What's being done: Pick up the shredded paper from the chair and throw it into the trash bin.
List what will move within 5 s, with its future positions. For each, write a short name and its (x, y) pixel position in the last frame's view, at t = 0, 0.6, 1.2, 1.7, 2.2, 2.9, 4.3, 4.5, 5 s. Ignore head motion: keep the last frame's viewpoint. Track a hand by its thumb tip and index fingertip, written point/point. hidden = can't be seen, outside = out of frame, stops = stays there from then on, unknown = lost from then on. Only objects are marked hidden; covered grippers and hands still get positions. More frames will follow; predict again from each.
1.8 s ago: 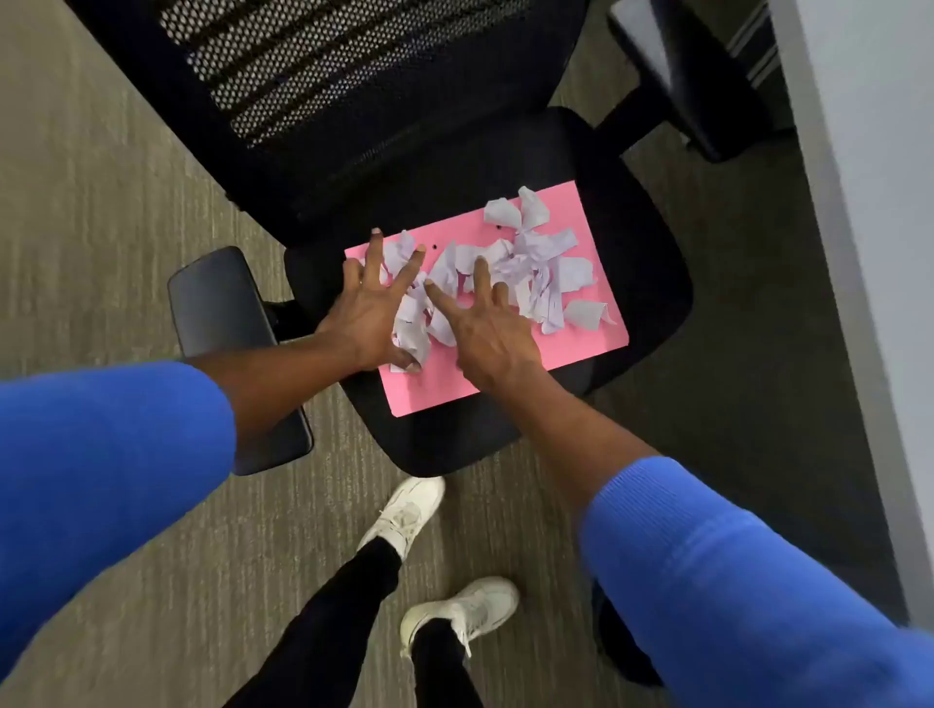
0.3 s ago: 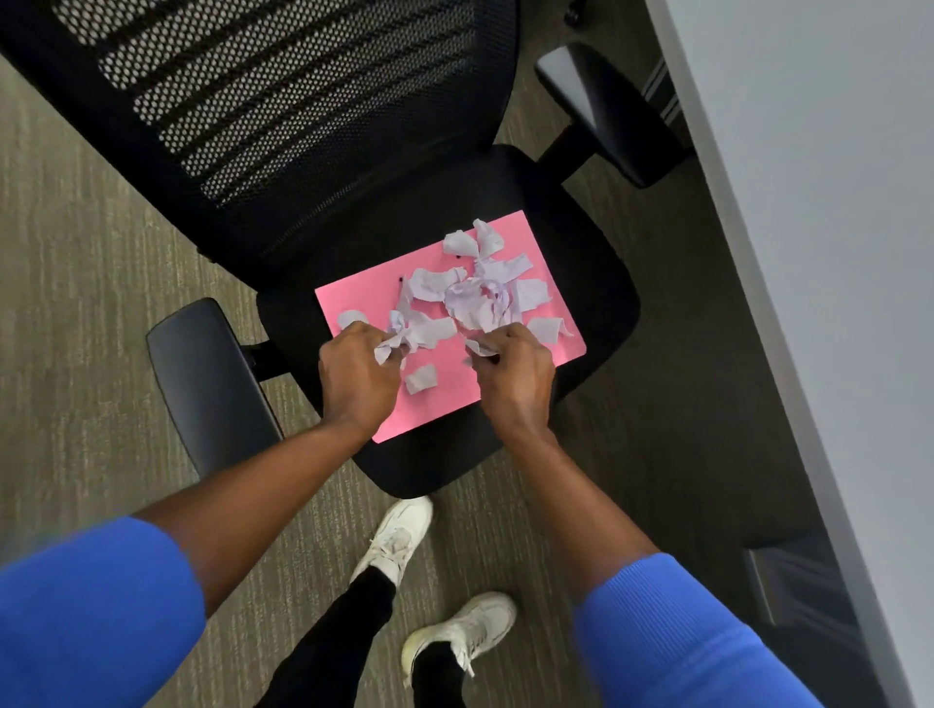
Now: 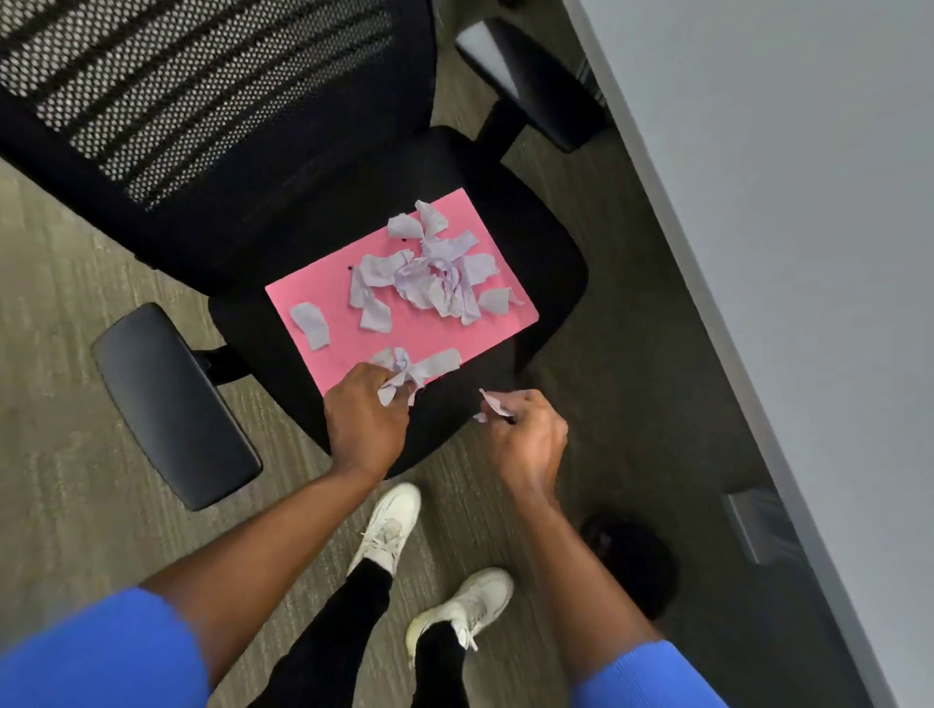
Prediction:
bunch of white paper scraps: (409, 372) (606, 513) (642, 576) (635, 556) hidden hidden hidden hidden hidden
bunch of white paper scraps: (493, 406) (625, 566) (674, 611) hidden hidden hidden hidden hidden hidden
bunch of white paper scraps: (371, 299) (371, 299) (371, 299) (371, 299) (371, 299) (371, 299) (375, 293) (369, 304) (448, 362)
bunch of white paper scraps: (470, 289) (470, 289) (470, 289) (470, 289) (470, 289) (470, 289) (453, 294) (468, 296) (533, 366)
left hand: (409, 380)/(397, 383) (600, 521)/(598, 513) (648, 582)/(640, 578) (646, 600)/(628, 604) (572, 528)/(567, 531) (421, 372)/(354, 286) (369, 298)/(368, 291) (369, 307)/(367, 301) (450, 362)/(446, 360)
right hand: (495, 413)/(485, 403) (624, 568)/(633, 561) (663, 601)/(665, 605) (660, 602)/(667, 586) (608, 524)/(618, 502) (455, 342)/(506, 267) (450, 303)/(449, 278) (462, 305)/(463, 281) (529, 376)/(530, 349)

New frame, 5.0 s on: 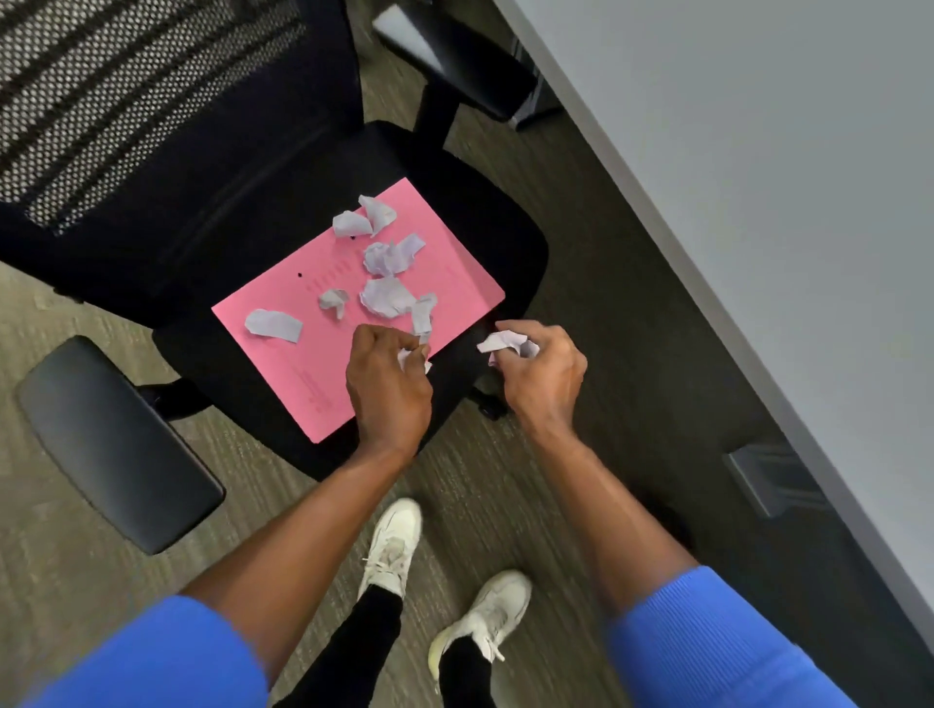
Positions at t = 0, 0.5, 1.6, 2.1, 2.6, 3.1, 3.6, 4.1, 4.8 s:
bunch of white paper scraps: (416, 352) (587, 445) (660, 540) (639, 533) hidden hidden hidden hidden hidden
bunch of white paper scraps: (506, 345) (624, 485) (679, 554) hidden hidden hidden hidden hidden hidden
bunch of white paper scraps: (363, 219) (363, 219) (363, 219) (363, 219) (363, 219) (363, 219) (363, 219) (368, 221) (397, 236)
bunch of white paper scraps: (388, 277) (388, 277) (388, 277) (388, 277) (388, 277) (388, 277) (376, 277) (419, 283) (431, 293)
left hand: (417, 350)/(412, 349) (575, 463)/(573, 462) (661, 550)/(651, 547) (634, 552)/(622, 565) (525, 485)/(518, 498) (354, 353)/(264, 324) (368, 319)/(280, 261) (379, 286)/(366, 188) (360, 262)/(387, 242)
right hand: (503, 354)/(499, 325) (627, 496)/(630, 478) (675, 561)/(684, 552) (662, 565)/(670, 547) (579, 471)/(593, 438) (427, 371)/(465, 304) (364, 318)/(355, 240) (412, 304)/(411, 262) (424, 308)/(421, 291)

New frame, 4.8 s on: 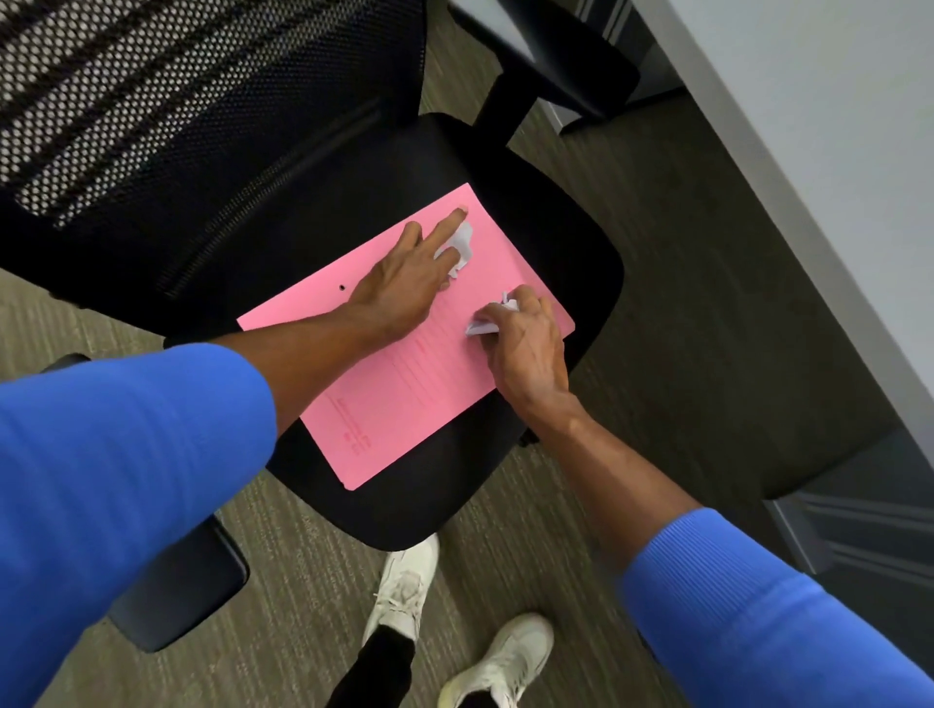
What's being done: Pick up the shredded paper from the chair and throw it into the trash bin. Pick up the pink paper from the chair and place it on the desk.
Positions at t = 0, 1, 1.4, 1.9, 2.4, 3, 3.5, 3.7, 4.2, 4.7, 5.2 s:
bunch of white paper scraps: (457, 248) (560, 360) (647, 482) (712, 601) (716, 618) (710, 617) hidden hidden hidden hidden hidden
bunch of white paper scraps: (492, 318) (602, 403) (677, 531) (720, 621) (722, 633) (699, 607) (660, 582) stops
left hand: (415, 277)/(446, 255) (544, 371)/(555, 360) (619, 499)/(632, 478) (715, 606)/(707, 588) (726, 634)/(715, 620) (711, 638)/(702, 603) (707, 620)/(700, 614) (686, 590)/(679, 591) (598, 481)/(592, 484) (437, 290)/(425, 291) (371, 289)/(320, 250)
right hand: (485, 337)/(483, 316) (616, 418)/(608, 393) (700, 536)/(690, 525) (757, 632)/(755, 622) (751, 640)/(753, 632) (748, 638)/(752, 625) (729, 639)/(736, 629) (705, 621)/(709, 612) (613, 529)/(618, 509) (489, 431)/(507, 411) (449, 399)/(493, 393)

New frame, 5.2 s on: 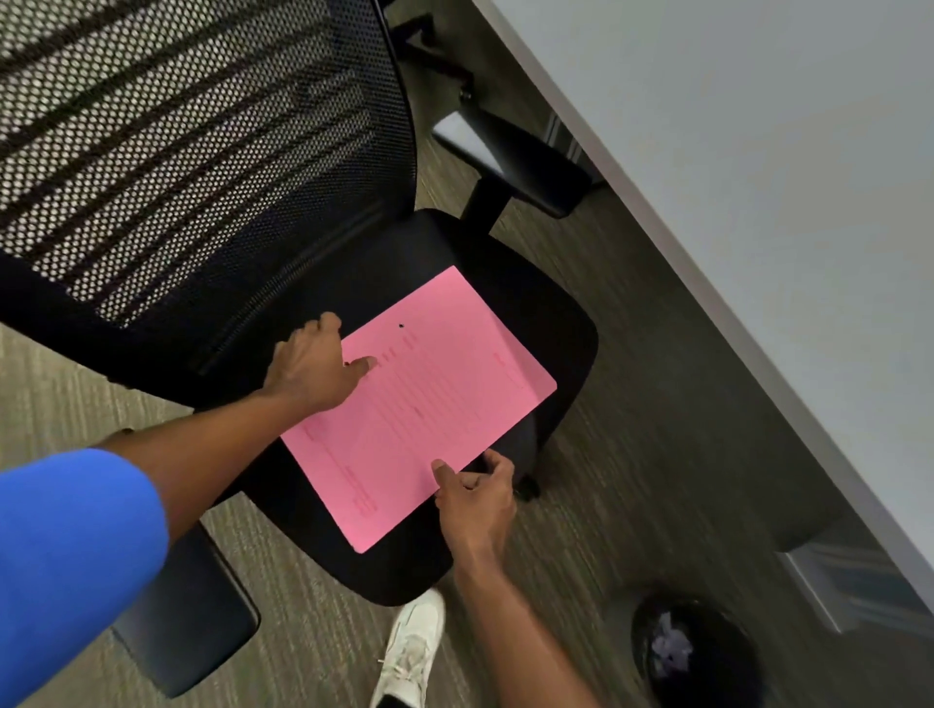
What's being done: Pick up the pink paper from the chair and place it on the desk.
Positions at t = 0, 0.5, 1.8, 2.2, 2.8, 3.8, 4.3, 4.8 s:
pink paper folder: (413, 406) (452, 475) outside outside outside outside outside outside
left hand: (373, 362)/(329, 330) (383, 432)/(365, 436) outside (802, 641)/(836, 507) (762, 149)/(806, 84) outside outside outside
right hand: (441, 458)/(482, 452) (518, 529)/(558, 489) outside outside outside outside outside outside

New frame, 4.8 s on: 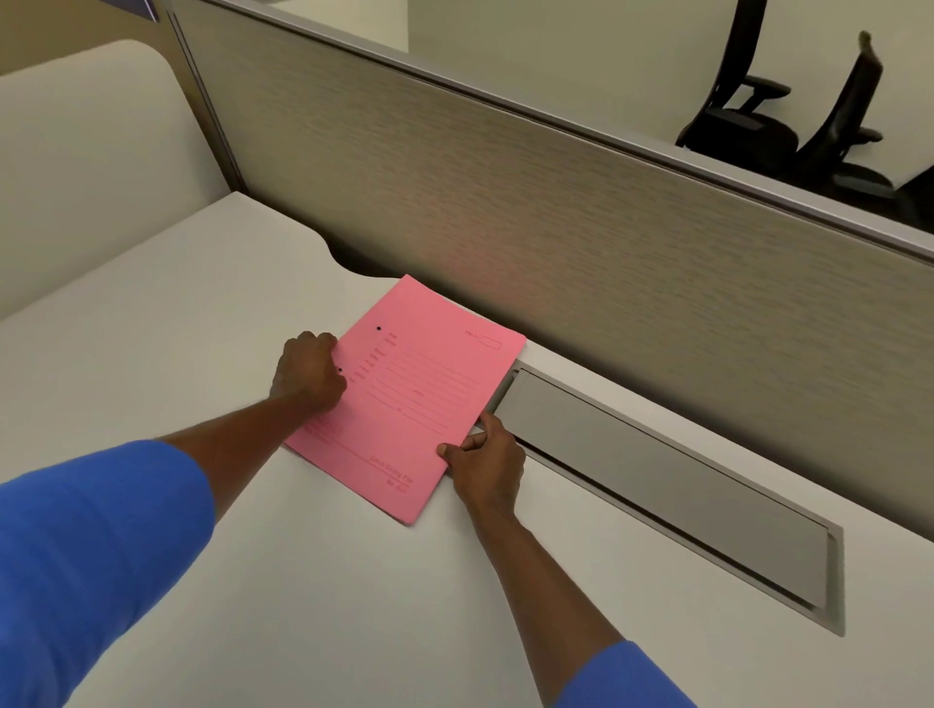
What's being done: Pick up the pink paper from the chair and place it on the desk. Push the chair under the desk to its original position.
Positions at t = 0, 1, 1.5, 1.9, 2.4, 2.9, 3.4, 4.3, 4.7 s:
left hand: (334, 372)/(330, 346) (221, 557)/(231, 566) outside outside unknown
right hand: (437, 447)/(467, 418) (441, 605)/(460, 574) outside outside outside unknown

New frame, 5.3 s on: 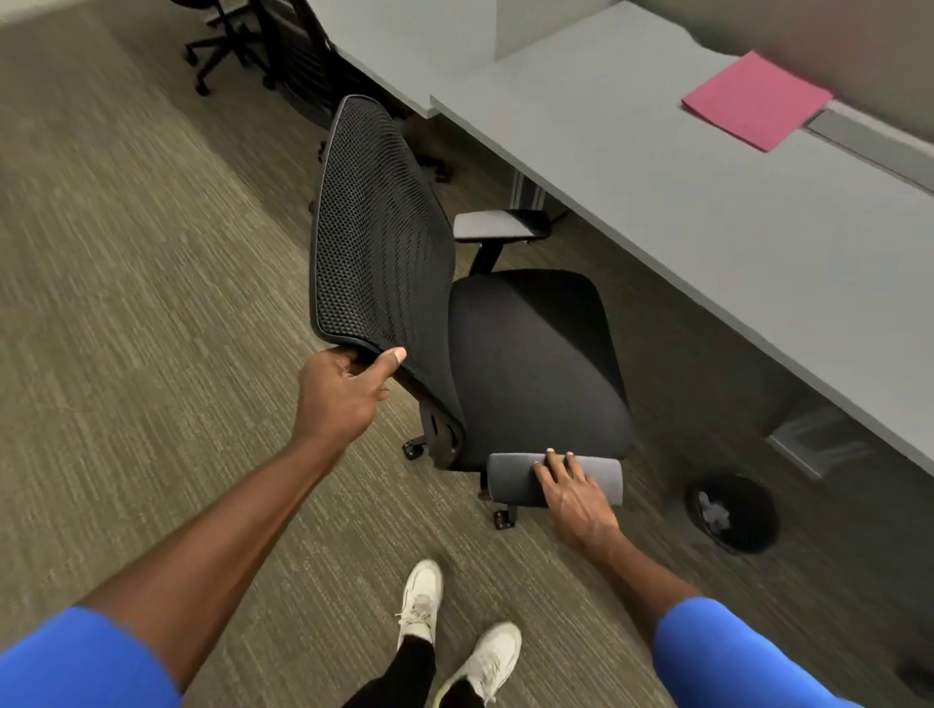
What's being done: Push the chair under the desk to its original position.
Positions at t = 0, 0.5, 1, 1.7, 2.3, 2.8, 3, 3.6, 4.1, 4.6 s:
black mesh office chair: (452, 350) (475, 357) (489, 368) (512, 374) (555, 365) (597, 338) (603, 332) (608, 325) (616, 317) (616, 314)
left hand: (398, 349)/(396, 360) (493, 420)/(472, 422) (334, 303)/(319, 268) (402, 236)/(362, 188) (483, 216)/(480, 206) (566, 187)/(552, 181) (587, 176)/(570, 171) (602, 155)/(584, 150) (614, 144)/(595, 143) (612, 144)/(592, 143)
right hand: (561, 500)/(542, 461) (488, 482)/(517, 447) (436, 447)/(508, 397) (528, 404)/(576, 388) (638, 362)/(671, 334) (721, 319)/(750, 287) (739, 304)/(768, 273) (743, 282)/(773, 250) (760, 260)/(779, 239) (752, 259)/(775, 239)

